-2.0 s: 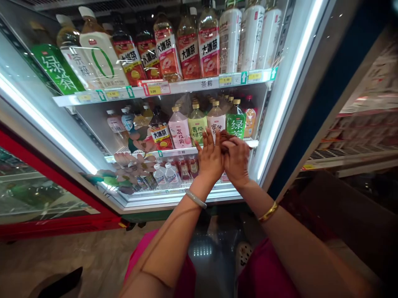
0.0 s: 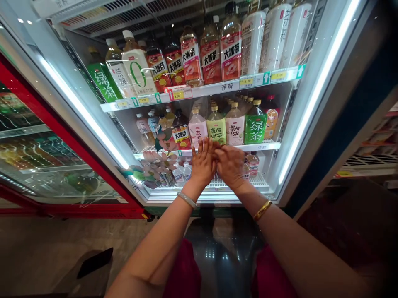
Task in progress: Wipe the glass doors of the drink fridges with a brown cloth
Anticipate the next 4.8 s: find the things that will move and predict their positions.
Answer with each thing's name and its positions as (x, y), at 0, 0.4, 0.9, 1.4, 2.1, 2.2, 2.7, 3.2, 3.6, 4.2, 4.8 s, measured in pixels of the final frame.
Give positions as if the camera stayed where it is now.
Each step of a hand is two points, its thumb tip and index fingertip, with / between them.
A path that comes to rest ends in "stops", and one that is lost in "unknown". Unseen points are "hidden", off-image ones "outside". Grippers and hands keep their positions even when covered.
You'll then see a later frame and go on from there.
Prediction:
brown cloth: (217, 150) (201, 156) (181, 155) (174, 153) (196, 155) (196, 159) (211, 154) (226, 131) (206, 114) (199, 118) (209, 123)
left hand: (212, 160)/(211, 141) (197, 164)/(194, 147) (181, 162)/(173, 146) (174, 165)/(165, 148) (195, 169)/(192, 153) (199, 169)/(192, 152) (213, 170)/(206, 151) (221, 143)/(217, 120) (210, 126)/(208, 103) (204, 125)/(202, 108) (213, 134)/(205, 109)
right hand: (222, 158)/(217, 149) (205, 159)/(201, 154) (183, 159)/(180, 155) (179, 159)/(174, 154) (201, 162)/(196, 156) (199, 167)/(195, 162) (211, 157)/(210, 148) (237, 123)/(221, 118) (228, 115)/(222, 100) (226, 118)/(217, 103) (225, 117)/(218, 104)

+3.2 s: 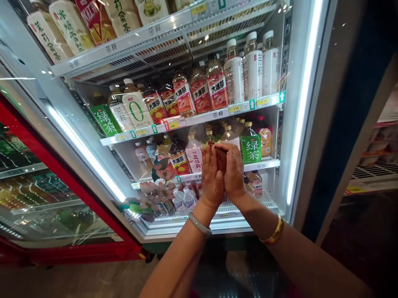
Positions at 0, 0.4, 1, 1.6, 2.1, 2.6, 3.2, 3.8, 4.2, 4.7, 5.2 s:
brown cloth: (221, 160) (199, 145) (194, 149) (203, 151) (217, 154) (215, 154) (208, 152) (191, 151) (204, 151) (213, 152) (216, 154)
left hand: (217, 172)/(211, 149) (205, 154)/(199, 136) (199, 154)/(194, 139) (210, 161)/(198, 140) (219, 166)/(216, 147) (216, 165)/(219, 148) (209, 162)/(212, 149) (196, 157)/(188, 141) (208, 161)/(206, 145) (217, 163)/(217, 147) (218, 163)/(215, 147)
right hand: (230, 152)/(214, 147) (221, 142)/(213, 130) (219, 144)/(209, 133) (219, 144)/(210, 133) (219, 144)/(210, 133) (219, 144)/(210, 134) (221, 145)/(210, 136) (220, 146)/(209, 138) stops

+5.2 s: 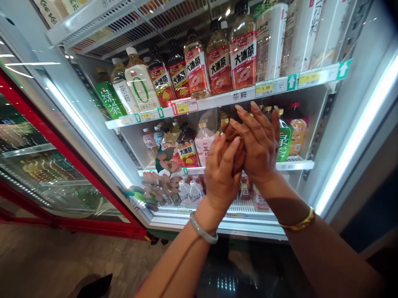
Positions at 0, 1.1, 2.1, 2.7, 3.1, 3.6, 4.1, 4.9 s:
brown cloth: (235, 147) (237, 142) (201, 136) (206, 136) (212, 136) (246, 144) (248, 153) (194, 132)
left hand: (236, 160)/(235, 138) (231, 157)/(240, 136) (205, 144)/(193, 119) (214, 144)/(200, 122) (216, 149)/(209, 125) (236, 161)/(249, 142) (242, 166)/(257, 151) (201, 141)/(188, 118)
right hand: (238, 136)/(229, 122) (250, 130)/(240, 117) (256, 129)/(240, 117) (253, 130)/(241, 119) (256, 132)/(241, 121) (251, 131)/(242, 120) (248, 131)/(241, 121) (258, 132)/(248, 115)

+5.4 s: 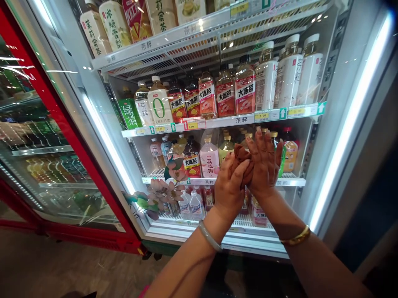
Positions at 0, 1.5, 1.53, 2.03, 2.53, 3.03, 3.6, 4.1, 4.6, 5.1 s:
brown cloth: (244, 164) (226, 169) (229, 172) (225, 166) (229, 167) (220, 165) (230, 176) (238, 165) (249, 164) (252, 171)
left hand: (239, 176)/(248, 160) (221, 184)/(229, 164) (223, 185)/(232, 166) (223, 182)/(226, 160) (225, 180)/(229, 160) (216, 175)/(216, 157) (241, 186)/(222, 151) (222, 170)/(219, 152) (229, 175)/(223, 154) (235, 173)/(225, 151)
right hand: (245, 155)/(248, 136) (247, 161)/(245, 143) (247, 161)/(245, 143) (247, 163)/(246, 145) (247, 164)/(245, 147) (247, 165)/(245, 146) (241, 175)/(224, 157) (241, 173)/(233, 166) (242, 176)/(234, 167) (245, 181)/(235, 174)

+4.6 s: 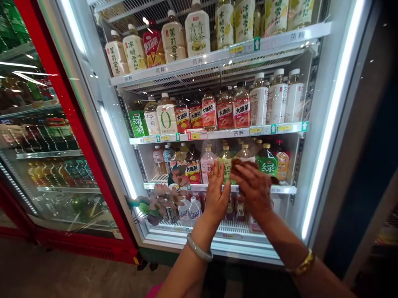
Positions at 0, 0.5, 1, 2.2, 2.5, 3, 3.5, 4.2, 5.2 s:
brown cloth: (245, 171) (248, 178) (250, 173) (279, 182) (276, 181) (274, 186) (255, 187) (210, 202) (179, 196)
left hand: (228, 180)/(223, 162) (233, 179)/(224, 160) (232, 180)/(224, 161) (238, 193)/(233, 174) (249, 200)/(244, 180) (252, 202)/(248, 183) (237, 201)/(231, 182) (205, 201)/(202, 183) (176, 202)/(174, 185)
right hand: (239, 182)/(232, 174) (242, 186)/(233, 180) (254, 182)/(245, 172) (275, 191)/(272, 179) (276, 193)/(270, 182) (272, 196)/(268, 187) (253, 196)/(248, 187) (211, 208)/(205, 201) (180, 201)/(176, 197)

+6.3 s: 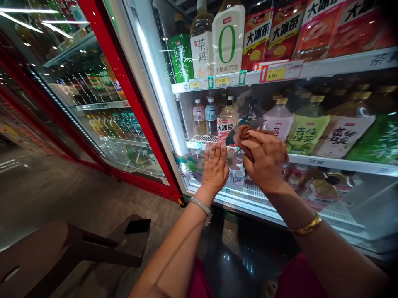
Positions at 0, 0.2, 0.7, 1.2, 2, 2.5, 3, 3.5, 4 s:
brown cloth: (249, 140) (237, 159) (265, 159) (298, 153) (286, 169) (313, 166) (351, 163) (357, 166) (329, 169)
left hand: (225, 165)/(226, 146) (232, 164)/(231, 145) (251, 166)/(252, 145) (264, 169)/(266, 148) (274, 170)/(278, 148) (286, 169)/(290, 149) (285, 168)/(290, 148) (284, 165)/(287, 147) (285, 164)/(284, 146)
right hand: (243, 154)/(240, 146) (240, 165)/(236, 161) (267, 167)/(263, 161) (291, 164)/(291, 156) (288, 175)/(284, 166) (309, 172)/(312, 158) (334, 169)/(348, 152) (334, 174)/(357, 156) (316, 178)/(322, 163)

